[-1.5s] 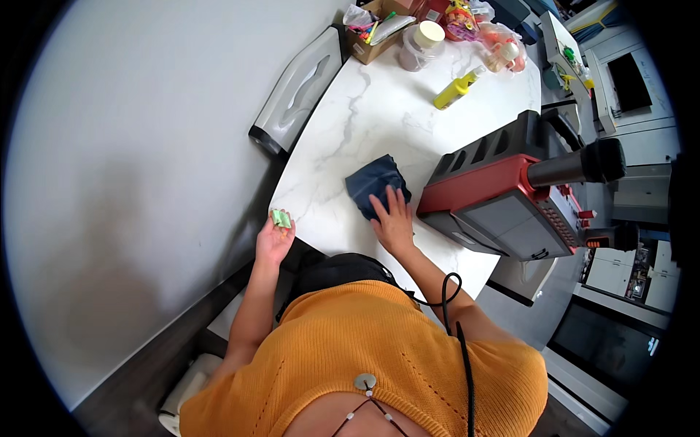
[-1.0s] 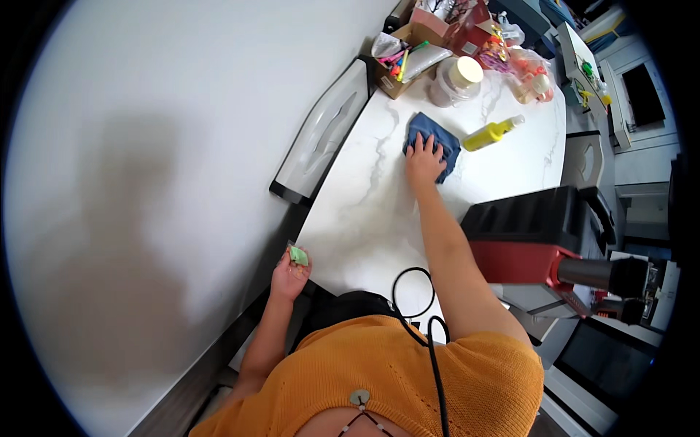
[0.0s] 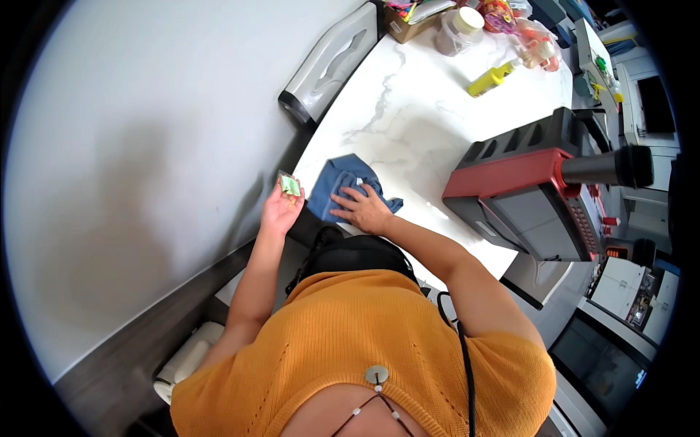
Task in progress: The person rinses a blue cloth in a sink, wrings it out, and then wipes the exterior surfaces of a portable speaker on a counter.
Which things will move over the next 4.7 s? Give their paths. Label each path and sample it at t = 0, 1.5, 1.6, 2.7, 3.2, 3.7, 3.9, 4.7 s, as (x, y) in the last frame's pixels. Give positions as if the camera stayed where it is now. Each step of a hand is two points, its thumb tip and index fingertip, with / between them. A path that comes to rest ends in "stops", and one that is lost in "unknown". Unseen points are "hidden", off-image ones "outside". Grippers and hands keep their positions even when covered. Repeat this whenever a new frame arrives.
blue cloth: (348, 188) (446, 238) (425, 236) (473, 259) (512, 244) (496, 254) stops
small green wrapper with scraps: (290, 185) (365, 213) (360, 213) (392, 236) (416, 250) (430, 217) (440, 175) (454, 134)
left hand: (277, 181)/(282, 176) (356, 205)/(362, 201) (350, 206)/(357, 203) (383, 229)/(389, 224) (407, 246)/(413, 241) (417, 211)/(426, 208) (426, 169)/(436, 165) (445, 126)/(458, 120)
right hand: (349, 218)/(333, 211) (427, 253)/(424, 237) (412, 258)/(405, 244) (467, 274)/(468, 263) (512, 235)/(514, 225) (530, 230)/(526, 220) (546, 222)/(539, 207) (540, 215)/(533, 203)

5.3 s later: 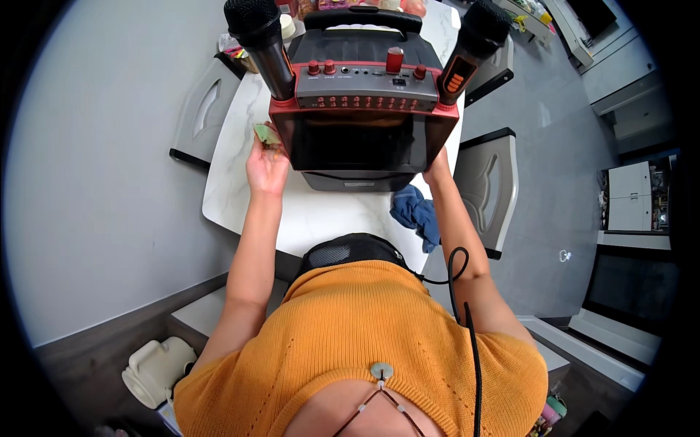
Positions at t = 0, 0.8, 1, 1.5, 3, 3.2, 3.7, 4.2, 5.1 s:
blue cloth: (415, 214) (409, 209) (405, 214) (397, 191) (385, 200) (414, 186) (428, 176) (434, 156) (395, 227)
small green wrapper with scraps: (266, 134) (267, 161) (272, 156) (281, 143) (279, 182) (281, 190) (264, 175) (272, 148) (269, 109)
red and black portable speaker with microphones: (361, 115) (363, 120) (363, 120) (363, 120) (363, 120) (363, 120) (363, 120) (363, 110) (369, 137)
left hand: (256, 132)/(264, 122) (256, 163)/(259, 154) (261, 157)/(264, 148) (269, 140)/(273, 133) (269, 181)/(273, 175) (269, 188)/(273, 183) (253, 176)/(257, 166) (258, 149)/(262, 138) (253, 110)/(259, 98)
right hand: (431, 127)/(416, 126) (418, 227)/(429, 207) (415, 229)/(424, 208) (419, 171)/(424, 168) (403, 184)/(404, 185) (431, 164)/(431, 160) (433, 150)/(429, 140) (445, 117)/(429, 115) (425, 207)/(416, 197)

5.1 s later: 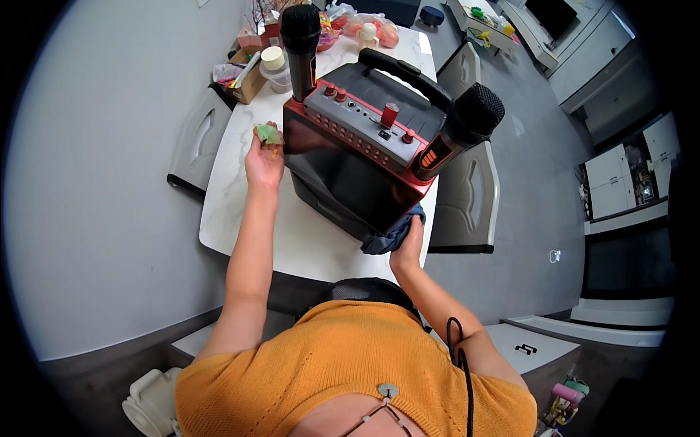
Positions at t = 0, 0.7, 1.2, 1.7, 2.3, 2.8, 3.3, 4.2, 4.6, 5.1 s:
blue cloth: (394, 233) (416, 228) (517, 233) (550, 201) (571, 145) (562, 107) (553, 76) (528, 37) stops
small green wrapper with scraps: (268, 134) (317, 238) (496, 218) (526, 183) (545, 112) (536, 83) (525, 51) (494, 31) (483, 34) (484, 32)
left hand: (253, 135)/(259, 124) (302, 236)/(308, 230) (489, 216)/(489, 210) (520, 178)/(522, 175) (540, 105)/(542, 105) (532, 79)/(533, 78) (521, 47)/(522, 47) (490, 27)/(491, 28) (480, 31)/(480, 33) (482, 31)/(482, 33)
right hand: (417, 214)/(408, 206) (438, 206)/(425, 205) (535, 213)/(519, 209) (560, 186)/(551, 180) (579, 140)/(571, 134) (568, 103)/(562, 100) (559, 74)/(552, 71) (533, 35)/(528, 34) stops

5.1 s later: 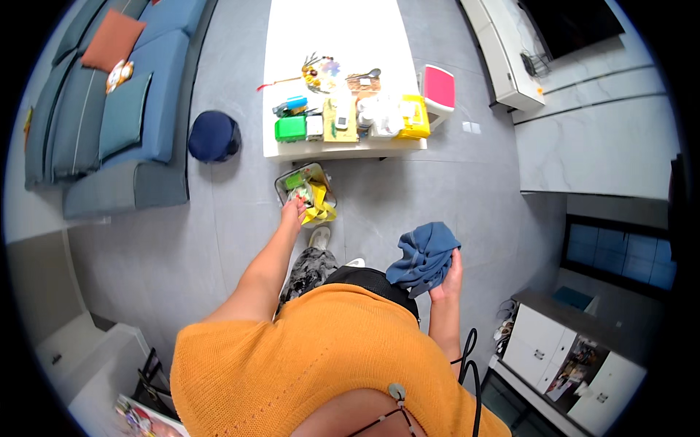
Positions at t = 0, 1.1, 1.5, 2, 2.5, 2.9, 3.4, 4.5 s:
blue cloth: (423, 258) (544, 273) (573, 269) (597, 252) (610, 236) (610, 242) (600, 282) (581, 333)
left hand: (296, 198)/(300, 199) (532, 212)/(530, 214) (581, 200)/(579, 201) (610, 207)/(609, 208) (627, 193)/(627, 191) (618, 213)/(617, 214) (611, 258)/(609, 260) (581, 323)/(579, 324)
right hand: (456, 247)/(437, 235) (554, 283)/(551, 272) (580, 280)/(579, 270) (603, 256)/(600, 251) (616, 239)/(613, 234) (614, 248)/(612, 244) (601, 288)/(600, 286) (579, 333)/(579, 338)

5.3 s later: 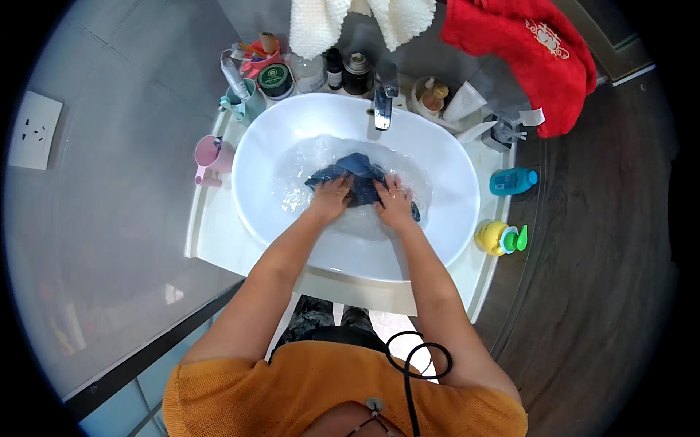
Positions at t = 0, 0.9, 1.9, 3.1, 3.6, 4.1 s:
blue cloth: (360, 180) (332, 203) (362, 170) (368, 191) (370, 151) (339, 173)
left hand: (349, 198)/(349, 180) (334, 170)/(344, 179) (357, 185)/(360, 179) (334, 186)/(341, 177) (291, 86)/(297, 61) (301, 170)/(317, 162)
right hand: (378, 201)/(377, 181) (327, 207)/(331, 210) (400, 192)/(405, 178) (407, 209)/(413, 201) (445, 136)/(452, 120) (383, 183)/(375, 172)

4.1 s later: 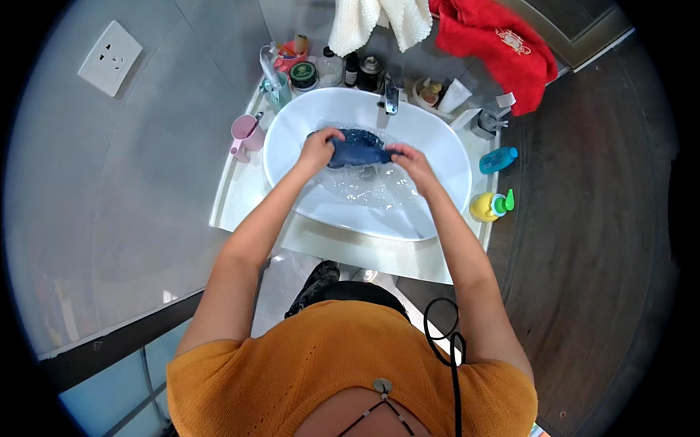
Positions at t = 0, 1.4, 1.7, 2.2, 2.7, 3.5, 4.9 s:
blue cloth: (358, 149) (360, 162) (359, 165) (358, 172) (357, 148) (355, 156) (347, 140)
left hand: (327, 146)/(340, 140) (331, 173)/(330, 165) (325, 163)/(323, 155) (340, 171)/(339, 162) (291, 136)/(292, 129) (330, 181)/(338, 177) (345, 96)/(346, 86)
right hand: (393, 157)/(386, 149) (403, 171)/(401, 176) (403, 153)/(400, 159) (369, 162)/(375, 168) (417, 103)/(411, 99) (388, 180)/(382, 171) (383, 164)/(377, 159)

